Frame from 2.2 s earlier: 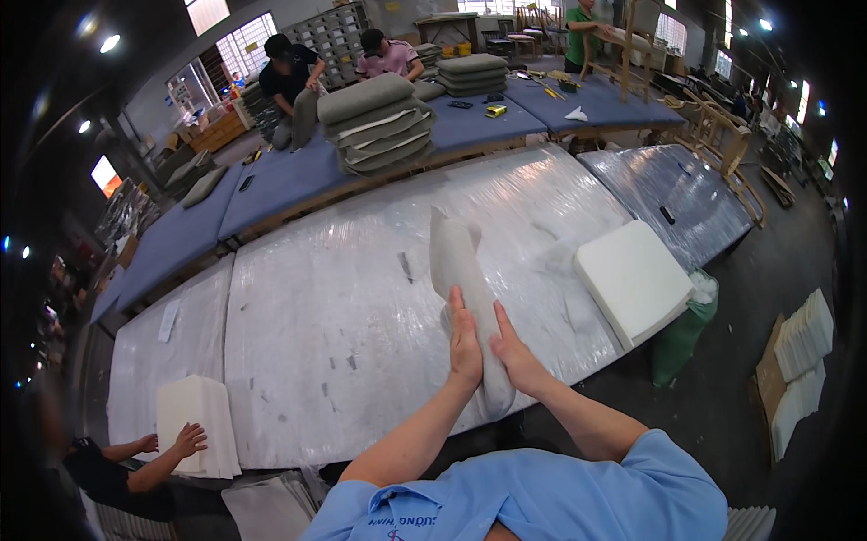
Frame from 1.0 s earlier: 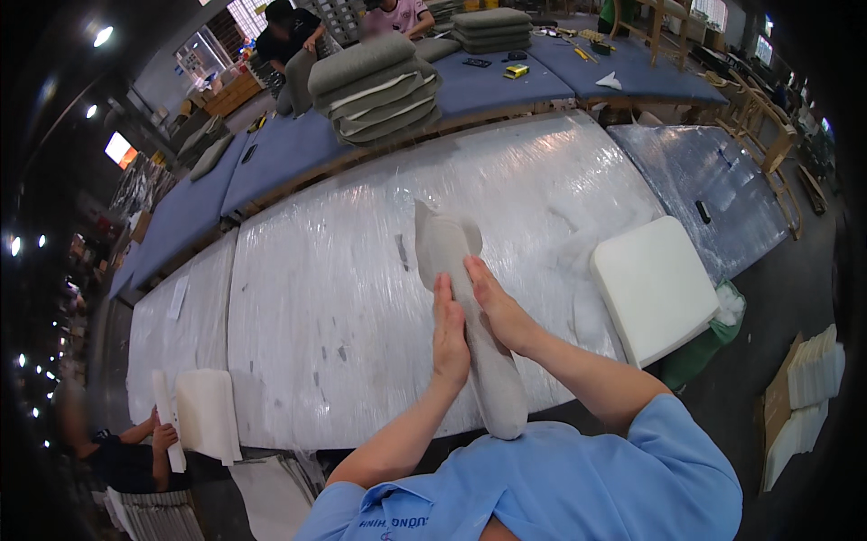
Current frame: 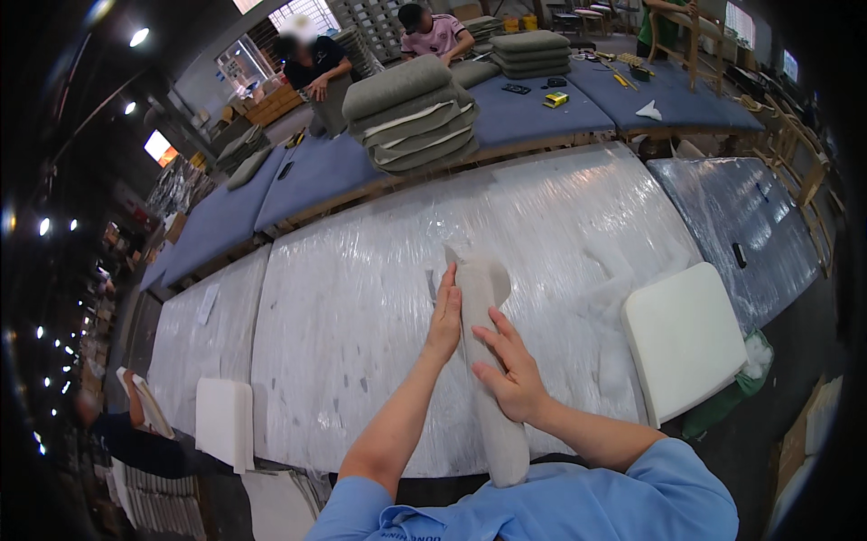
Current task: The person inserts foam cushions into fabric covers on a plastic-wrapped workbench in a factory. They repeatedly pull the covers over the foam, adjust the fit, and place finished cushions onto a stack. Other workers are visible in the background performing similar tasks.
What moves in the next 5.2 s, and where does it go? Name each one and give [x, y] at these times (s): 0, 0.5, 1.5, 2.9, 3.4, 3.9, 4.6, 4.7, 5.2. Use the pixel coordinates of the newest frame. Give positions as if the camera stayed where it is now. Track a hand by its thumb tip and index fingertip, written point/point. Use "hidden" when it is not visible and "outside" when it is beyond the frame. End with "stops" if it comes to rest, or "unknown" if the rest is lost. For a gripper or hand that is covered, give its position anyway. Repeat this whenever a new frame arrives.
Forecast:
beige fabric-covered cushion: [488, 362] [476, 361] [472, 356] [488, 354] [477, 352] [471, 346] [447, 382] [439, 400] [457, 407]
left hand: [462, 290]/[453, 263] [444, 265]/[449, 251] [436, 257]/[453, 260] [441, 249]/[454, 261] [428, 213]/[440, 237] [414, 228]/[440, 247] [357, 311]/[368, 307] [327, 359]/[341, 355] [368, 435]/[388, 432]
right hand: [476, 369]/[478, 331] [464, 366]/[472, 325] [445, 233]/[453, 252] [460, 218]/[463, 238] [457, 250]/[449, 271] [443, 237]/[451, 249] [531, 344]/[538, 355] [521, 362]/[520, 374] [527, 317]/[518, 322]

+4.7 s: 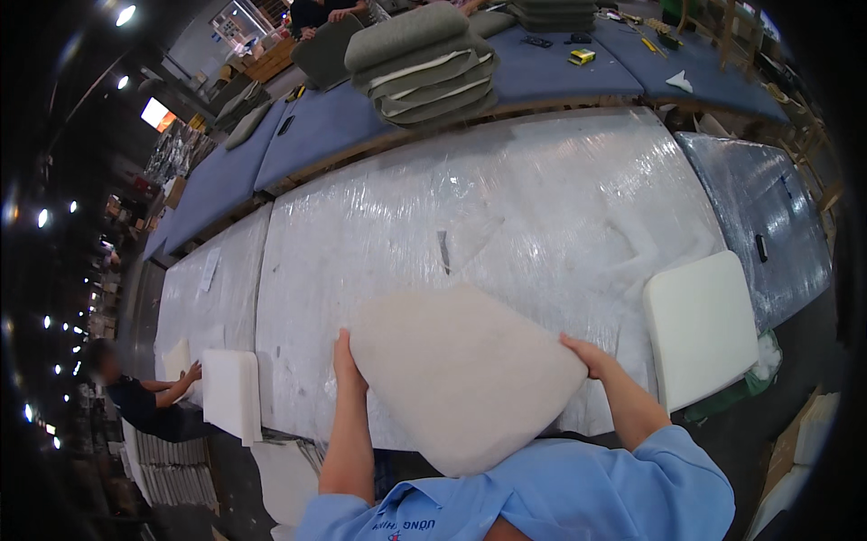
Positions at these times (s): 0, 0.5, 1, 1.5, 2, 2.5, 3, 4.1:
beige fabric-covered cushion: [463, 373] [482, 387] [517, 417] [534, 431] [528, 433] [530, 429] stops
left hand: [348, 326]/[363, 321] [387, 406]/[408, 404] [432, 450]/[430, 437] [484, 414]/[477, 403] [475, 386]/[466, 376] [487, 360]/[484, 365] [488, 356]/[486, 363] [471, 368]/[468, 374]
right hand: [551, 338]/[549, 349] [568, 303]/[556, 304] [607, 378]/[610, 366] [562, 393]/[564, 370] [540, 352]/[535, 344] [533, 350]/[540, 346] [524, 330]/[530, 340] [541, 329]/[547, 333]

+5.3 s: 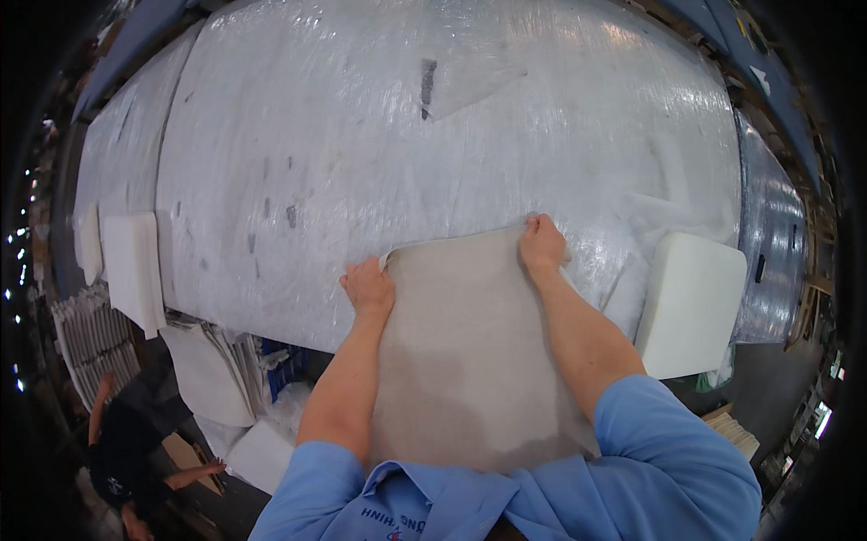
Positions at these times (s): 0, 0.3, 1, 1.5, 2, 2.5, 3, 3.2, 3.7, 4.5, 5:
beige fabric-covered cushion: [469, 352] [473, 346] [475, 343] [472, 348] [482, 357] [479, 355] [460, 365] [420, 410] [377, 463] [353, 477] [357, 418]
left hand: [381, 271]/[379, 270] [382, 258]/[373, 261] [389, 247]/[384, 255] [388, 252]/[383, 258] [379, 277]/[371, 258] [368, 297]/[374, 281] [256, 349]/[287, 322] [276, 438]/[250, 408] [339, 526]/[279, 508] [385, 526]/[316, 518] [342, 522]/[276, 502]
right hand: [530, 217]/[532, 224] [524, 215]/[528, 221] [534, 211]/[536, 226] [537, 218]/[538, 232] [531, 237]/[528, 221] [554, 253]/[542, 251] [651, 316]/[596, 310] [630, 324]/[567, 323] [411, 399]/[391, 366] [423, 404]/[380, 349] [515, 238]/[498, 199]

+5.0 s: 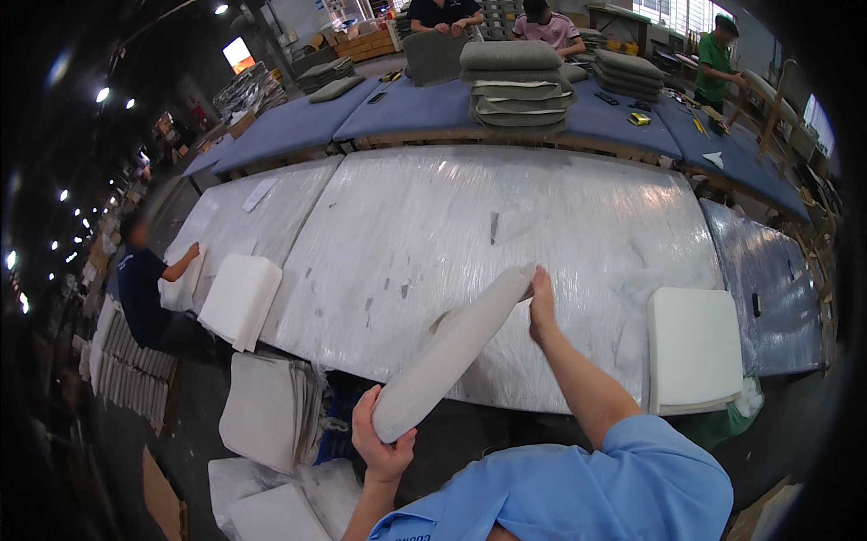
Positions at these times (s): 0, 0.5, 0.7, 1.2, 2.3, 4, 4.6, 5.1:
beige fabric-covered cushion: [454, 349] [474, 325] [494, 319] [505, 328] [481, 325] [484, 334] [474, 328] [468, 316]
left hand: [420, 424]/[374, 389] [506, 428]/[465, 382] [528, 434]/[493, 379] [473, 256]/[471, 242] [424, 208]/[431, 212] [474, 292]/[447, 274] [476, 354]/[448, 317] [507, 401]/[472, 346]
right hand: [538, 268]/[531, 262] [531, 243]/[516, 237] [543, 242]/[530, 236] [511, 218]/[494, 221] [466, 203]/[461, 198] [488, 282]/[479, 263] [492, 326]/[486, 301] [500, 348]/[493, 319]

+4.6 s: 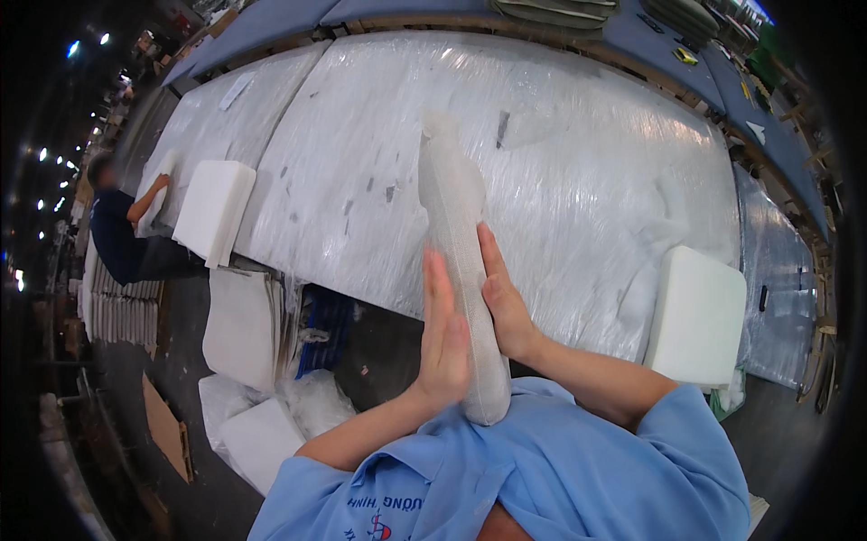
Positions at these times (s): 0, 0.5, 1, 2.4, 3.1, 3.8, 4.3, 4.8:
beige fabric-covered cushion: [465, 277] [458, 261] [473, 262] [475, 250] [482, 259] [486, 270] [489, 251] [496, 273]
left hand: [464, 323]/[432, 260] [496, 392]/[459, 311] [465, 240]/[429, 194] [426, 113]/[466, 143] [440, 117]/[469, 146] [483, 126]/[486, 139] [450, 106]/[483, 128] [502, 105]/[506, 125]
right hand: [489, 278]/[485, 233] [497, 308]/[492, 259] [481, 188]/[474, 163] [440, 87]/[466, 110] [448, 89]/[462, 106] [442, 98]/[461, 116] [512, 120]/[515, 111] [473, 212]/[498, 141]

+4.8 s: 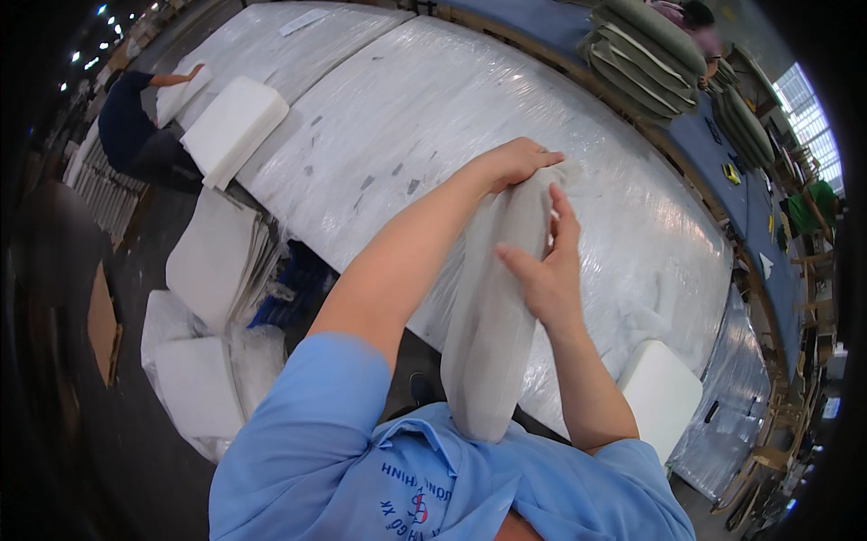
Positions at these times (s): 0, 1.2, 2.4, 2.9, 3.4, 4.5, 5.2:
beige fabric-covered cushion: [496, 308] [568, 243] [537, 290] [476, 273] [473, 289] [561, 313] [497, 249]
left hand: [562, 154]/[556, 172] [533, 360]/[521, 282] [511, 401]/[508, 335] [445, 335]/[420, 282] [417, 328]/[393, 296] [598, 413]/[638, 380] [482, 332]/[433, 297]
right hand: [504, 248]/[551, 190] [547, 280]/[526, 267] [585, 159]/[600, 153] [550, 215]/[545, 221] [538, 271]/[521, 288] [575, 317]/[550, 322] [525, 269]/[514, 284]

